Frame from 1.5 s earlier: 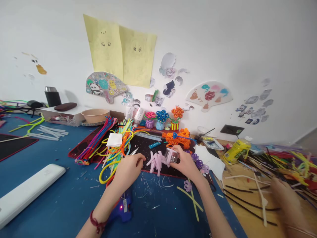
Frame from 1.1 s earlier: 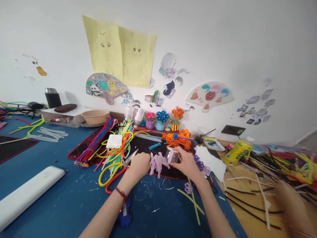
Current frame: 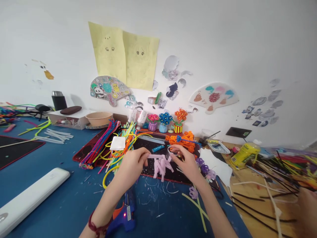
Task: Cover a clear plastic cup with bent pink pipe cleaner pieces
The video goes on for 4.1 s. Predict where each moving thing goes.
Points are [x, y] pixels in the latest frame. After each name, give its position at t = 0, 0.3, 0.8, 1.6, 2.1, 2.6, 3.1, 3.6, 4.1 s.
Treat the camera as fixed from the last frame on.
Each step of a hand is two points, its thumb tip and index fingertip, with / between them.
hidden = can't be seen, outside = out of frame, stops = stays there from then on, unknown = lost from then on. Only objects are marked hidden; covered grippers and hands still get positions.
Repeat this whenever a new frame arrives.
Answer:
short pink pipe cleaner piece: [156, 157] [162, 162] [166, 166] [164, 184] [164, 188] [163, 187] [165, 181] [167, 182] [169, 184]
left hand: [147, 154]/[151, 160] [160, 160]/[161, 165] [166, 166]/[165, 166] [164, 187]/[164, 190] [163, 189]/[165, 194] [160, 187]/[163, 192] [162, 185]/[166, 188] [167, 179]/[168, 185] [168, 181]/[170, 185]
right hand: [172, 157]/[169, 149] [162, 166]/[162, 173] [170, 165]/[164, 179] [163, 188]/[164, 199] [162, 188]/[162, 200] [164, 188]/[173, 205] [169, 188]/[165, 190] [171, 184]/[167, 195] [171, 186]/[171, 202]

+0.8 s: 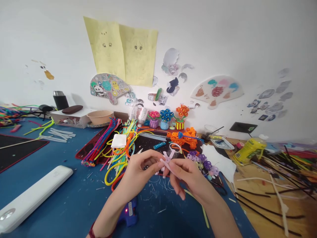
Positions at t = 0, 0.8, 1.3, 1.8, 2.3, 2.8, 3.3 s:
short pink pipe cleaner piece: [165, 163] [164, 181] [164, 185] [163, 184] [165, 178] [167, 179] [168, 181]
left hand: [165, 163]/[164, 163] [164, 184]/[164, 187] [163, 185]/[165, 190] [160, 184]/[163, 189] [162, 182]/[166, 185] [166, 176]/[167, 182] [168, 179]/[169, 182]
right hand: [169, 163]/[164, 176] [163, 185]/[165, 196] [162, 185]/[162, 197] [164, 185]/[173, 201] [169, 185]/[164, 187] [170, 181]/[166, 192] [170, 183]/[171, 199]

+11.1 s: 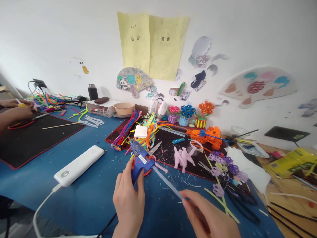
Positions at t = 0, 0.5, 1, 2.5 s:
translucent glue stick: hidden hidden [181, 180] [159, 174]
left hand: [140, 171]/[133, 159] [143, 176]/[137, 163] [144, 173]/[138, 166] [139, 172]/[137, 190]

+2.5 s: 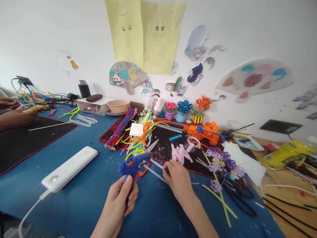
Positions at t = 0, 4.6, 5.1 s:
short pink pipe cleaner piece: [158, 165] [178, 165] [177, 164]
right hand: [167, 167]/[166, 171] [193, 176]/[191, 175] [193, 175]/[190, 175]

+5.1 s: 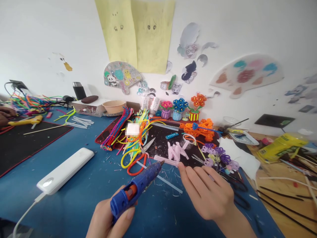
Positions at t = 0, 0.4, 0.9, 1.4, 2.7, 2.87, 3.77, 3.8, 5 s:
clear plastic cup with pink strips: [188, 142] [188, 142] [188, 142] [192, 139] [197, 138] [198, 143] [199, 154] [199, 154] [199, 157]
short pink pipe cleaner piece: [166, 161] [172, 159] [198, 160] [206, 155] [202, 149] [203, 152] [207, 158] stops
right hand: [184, 171]/[182, 171] [189, 171]/[187, 171] [215, 173]/[210, 168] [227, 162]/[220, 164] [223, 152]/[216, 156] [217, 151]/[211, 154] [212, 150]/[213, 153] [212, 150]/[213, 153] [211, 146]/[208, 150]

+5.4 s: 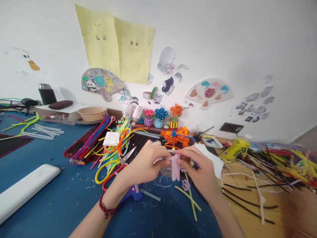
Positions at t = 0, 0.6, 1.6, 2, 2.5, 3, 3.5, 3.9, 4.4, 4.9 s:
clear plastic cup with pink strips: [171, 166] [172, 167] [159, 147] [162, 142] [162, 141] [164, 141] [164, 141] stops
short pink pipe cleaner piece: [178, 168] [179, 170] [164, 149] [169, 144] [169, 142] [171, 143] stops
left hand: [169, 161]/[169, 167] [171, 159]/[171, 165] [157, 137]/[159, 143] [160, 132]/[162, 138] [161, 129]/[162, 136] [162, 129]/[163, 137] stops
right hand: [179, 159]/[175, 154] [181, 161]/[174, 157] [160, 144]/[164, 140] [165, 137]/[166, 136] [167, 144]/[166, 131] [172, 145]/[168, 131] [174, 147]/[168, 130] [173, 152]/[168, 129] [168, 148]/[167, 129] [165, 155]/[167, 129]

